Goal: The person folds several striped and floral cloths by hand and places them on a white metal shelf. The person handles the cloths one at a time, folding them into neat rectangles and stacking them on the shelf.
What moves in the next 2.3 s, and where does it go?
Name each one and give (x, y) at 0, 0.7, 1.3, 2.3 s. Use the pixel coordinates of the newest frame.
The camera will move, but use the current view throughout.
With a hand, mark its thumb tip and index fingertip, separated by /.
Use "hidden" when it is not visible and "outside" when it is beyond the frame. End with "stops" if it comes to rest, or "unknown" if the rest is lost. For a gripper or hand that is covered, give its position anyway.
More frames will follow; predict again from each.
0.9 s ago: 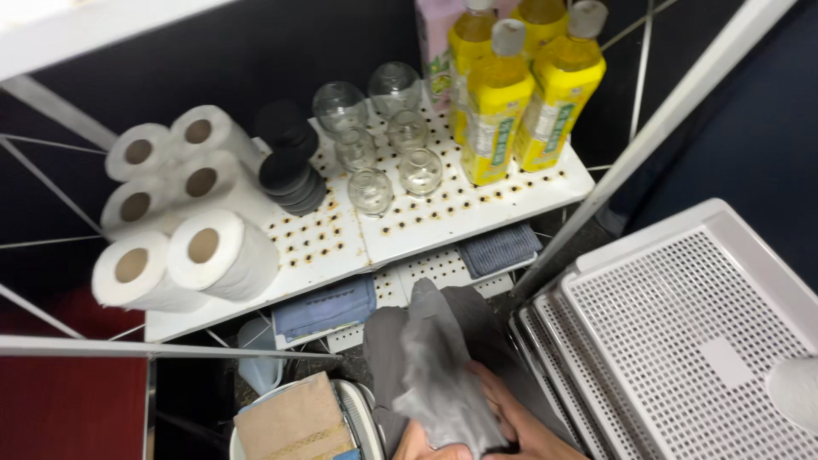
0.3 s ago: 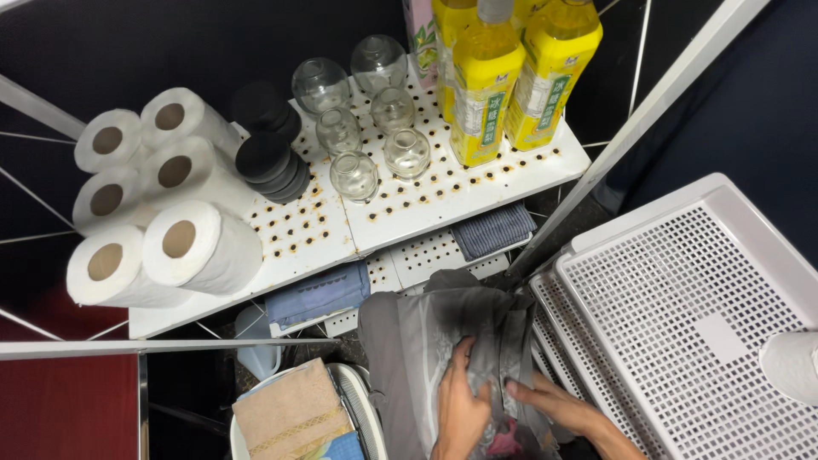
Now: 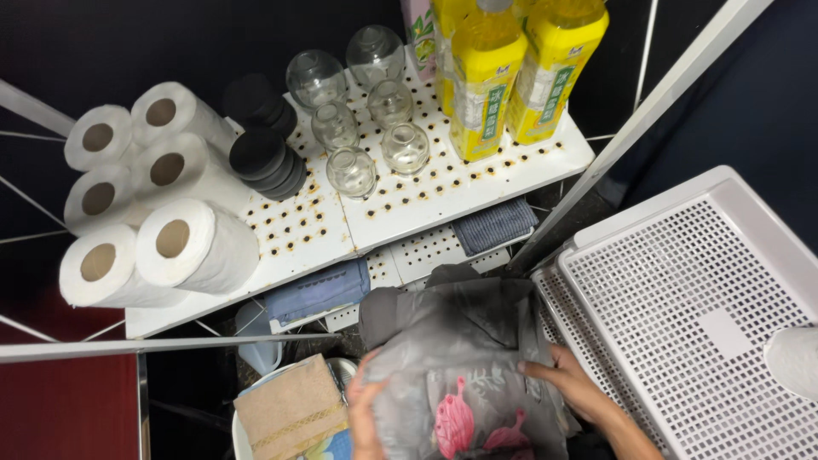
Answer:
gray floral cloth: (458, 377) (446, 372) (452, 365) (429, 368)
left hand: (393, 387)/(382, 356) (321, 378)/(320, 368) (294, 367)/(283, 350) (465, 325)/(466, 299)
right hand: (521, 373)/(515, 364) (515, 360)/(514, 324) (543, 334)/(550, 296) (486, 385)/(480, 357)

